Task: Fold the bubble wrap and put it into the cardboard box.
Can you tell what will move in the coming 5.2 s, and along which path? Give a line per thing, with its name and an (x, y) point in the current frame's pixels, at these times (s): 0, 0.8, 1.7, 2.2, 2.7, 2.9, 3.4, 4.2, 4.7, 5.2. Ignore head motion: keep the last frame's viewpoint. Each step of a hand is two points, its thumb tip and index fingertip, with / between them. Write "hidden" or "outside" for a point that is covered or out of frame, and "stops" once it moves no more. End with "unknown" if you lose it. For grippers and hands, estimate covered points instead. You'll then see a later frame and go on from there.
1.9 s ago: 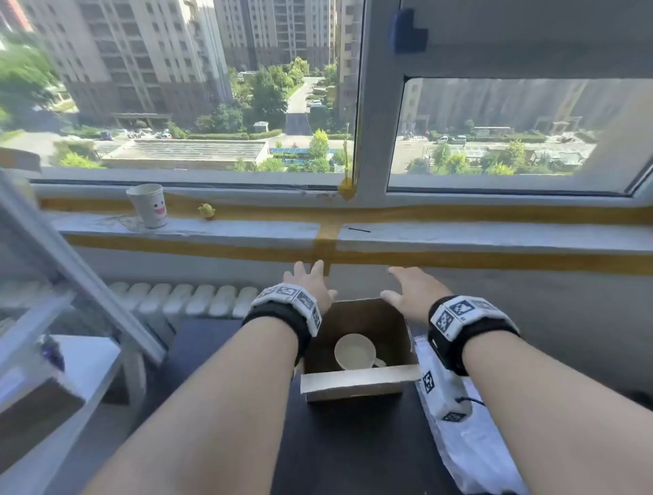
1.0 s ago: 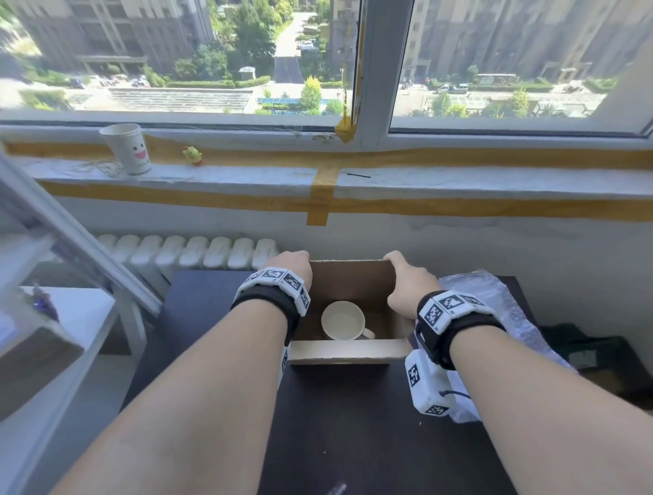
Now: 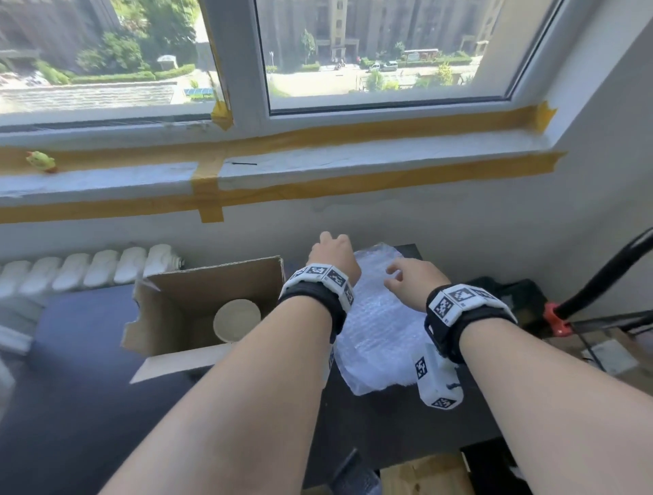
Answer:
bubble wrap sheet: (375, 322) (372, 324) (320, 221) (245, 218) (228, 208) (226, 217) (219, 241) (222, 229) (216, 245) (218, 230)
left hand: (342, 260)/(344, 254) (339, 299)/(327, 287) (247, 243)/(260, 213) (158, 221)/(151, 210) (112, 231)/(101, 197) (133, 250)/(140, 219) (141, 279)/(138, 248) (178, 212)/(130, 226) (166, 230)/(177, 216) (167, 233)/(180, 239)
right hand: (387, 276)/(387, 268) (409, 298)/(408, 293) (378, 239)/(352, 215) (290, 191)/(286, 186) (259, 218)/(268, 152) (248, 227)/(221, 204) (217, 248)/(216, 231) (183, 204)/(191, 187) (175, 210)/(164, 206) (172, 223)/(183, 208)

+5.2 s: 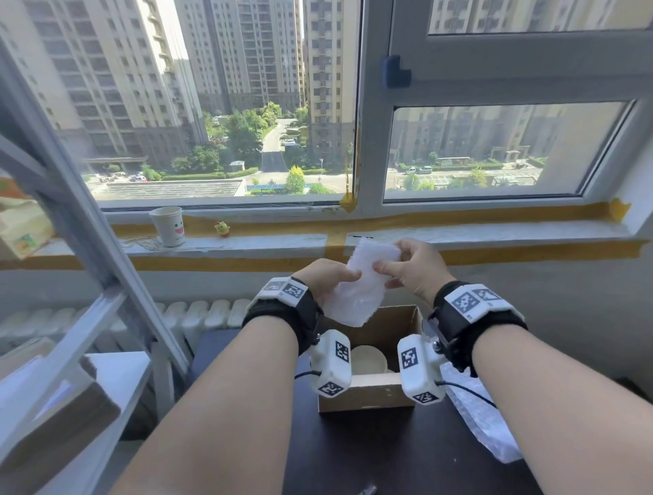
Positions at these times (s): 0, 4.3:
bubble wrap sheet: (361, 283) (390, 358)
left hand: (364, 273)/(357, 282) (368, 356)/(371, 345)
right hand: (372, 266)/(382, 256) (396, 362)/(398, 361)

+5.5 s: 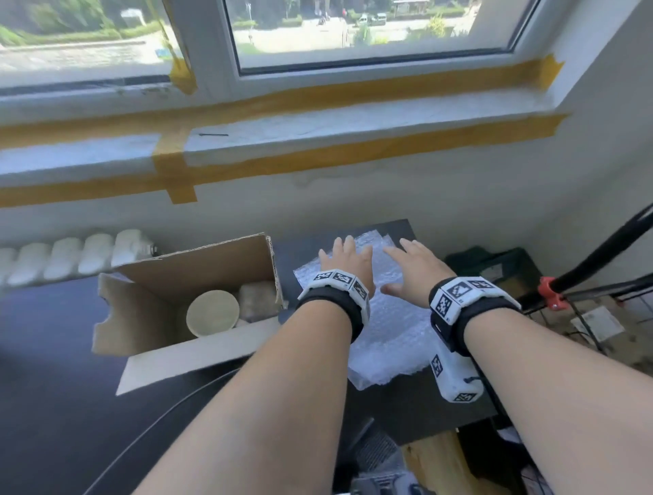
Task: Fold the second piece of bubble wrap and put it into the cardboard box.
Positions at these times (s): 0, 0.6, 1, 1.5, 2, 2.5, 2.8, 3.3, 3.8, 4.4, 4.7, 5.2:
bubble wrap sheet: (388, 318) (383, 302) (382, 295) (382, 258) (243, 203) (154, 225) (69, 256) (41, 328) outside outside outside outside
left hand: (369, 284)/(366, 245) (368, 316)/(364, 267) (360, 291)/(355, 252) (390, 237)/(367, 217) (257, 177)/(256, 187) (172, 192)/(166, 168) (125, 229)/(134, 199) (115, 270)/(106, 240) (110, 269)/(111, 255) (100, 240)/(113, 218) (83, 231)/(95, 199) (117, 259)/(113, 252)
right hand: (381, 284)/(387, 242) (405, 295)/(393, 272) (405, 269)/(388, 263) (411, 198)/(388, 177) (287, 174)/(341, 152) (246, 200)/(255, 177) (208, 196)/(195, 141) (170, 262)/(166, 227) (163, 268)/(163, 257) (136, 234)/(132, 224) (145, 235)/(112, 210) (137, 221)/(152, 240)

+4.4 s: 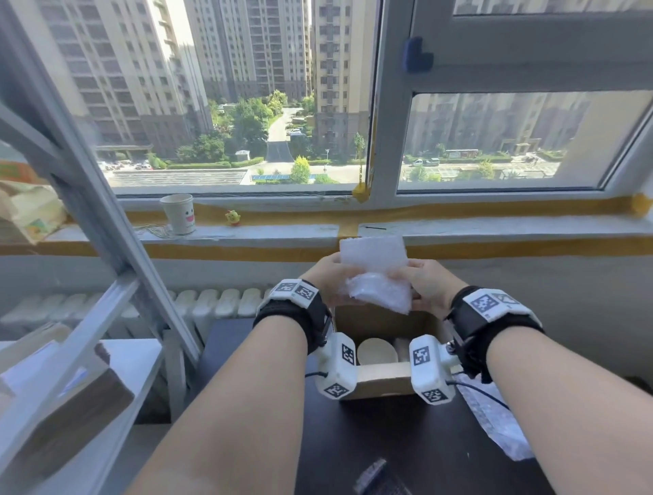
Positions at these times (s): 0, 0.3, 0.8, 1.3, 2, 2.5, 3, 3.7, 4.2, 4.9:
bubble wrap sheet: (375, 272) (375, 266) (383, 292) (381, 301) (378, 260) (378, 295) (363, 333) (352, 348) (351, 355) (350, 359)
left hand: (366, 274)/(370, 263) (363, 266)/(372, 249) (372, 287)/(376, 281) (383, 279)/(377, 290) (374, 268)/(361, 260) (384, 300)/(364, 303) (328, 333)/(346, 306) (328, 331)/(340, 302) (338, 340)/(341, 299) (337, 339)/(341, 300)
right hand: (388, 272)/(382, 267) (393, 274)/(380, 256) (394, 264)/(386, 280) (409, 304)/(403, 293) (392, 262)/(385, 262) (381, 295)/(383, 292) (370, 326)/(377, 324) (342, 351)/(361, 343) (356, 367)/(341, 364) (363, 352)/(355, 354)

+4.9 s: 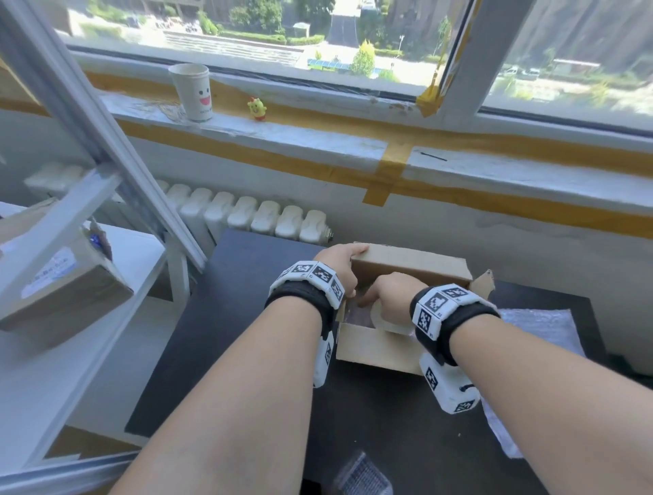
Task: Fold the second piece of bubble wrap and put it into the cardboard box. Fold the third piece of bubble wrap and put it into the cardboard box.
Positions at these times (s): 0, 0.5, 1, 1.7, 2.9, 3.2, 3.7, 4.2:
bubble wrap sheet: (539, 337) (539, 337) (539, 337) (539, 337) (568, 388) (585, 385) outside (604, 264)
left hand: (348, 288)/(364, 242) (350, 288)/(366, 244) (399, 275)/(417, 232) (553, 310)/(556, 285) (506, 352)/(505, 321) (512, 332)/(512, 309) (560, 279)/(537, 264) (495, 206)/(478, 167)
right hand: (375, 309)/(366, 305) (365, 314)/(364, 300) (447, 282)/(429, 266) (610, 334)/(595, 315) (607, 378)/(586, 357) (629, 368)/(590, 358) outside outside/(645, 223)

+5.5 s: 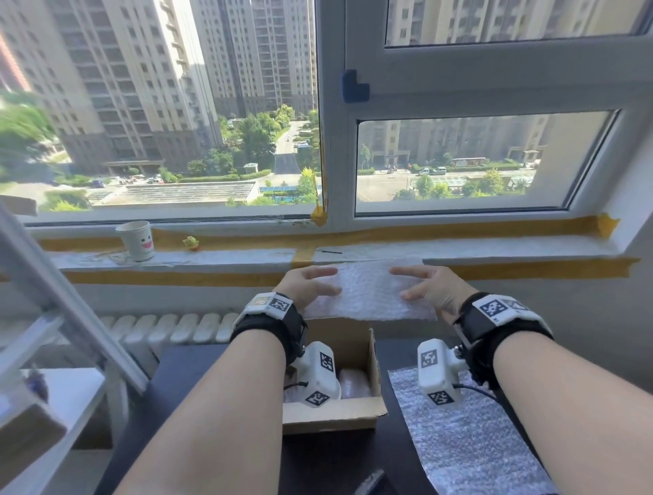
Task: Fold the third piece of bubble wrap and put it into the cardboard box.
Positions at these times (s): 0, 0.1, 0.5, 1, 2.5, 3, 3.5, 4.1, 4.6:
bubble wrap sheet: (367, 291) (370, 294) (361, 302) (340, 298) (325, 370) (321, 374) (327, 376) (322, 374) (327, 377)
left hand: (339, 290)/(342, 270) (337, 307)/(340, 278) (327, 306)/(321, 292) (316, 294)/(296, 294) (303, 378)/(302, 374) (298, 400)/(298, 388) (308, 392)/(306, 382) (316, 381)/(317, 369) (316, 397)/(314, 380)
right hand: (404, 304)/(387, 276) (406, 309)/(386, 276) (398, 310)/(389, 290) (378, 297)/(382, 285) (369, 363)/(360, 367) (338, 382)/(330, 373) (336, 395)/(333, 373) (334, 386)/(324, 372) (336, 383)/(320, 371)

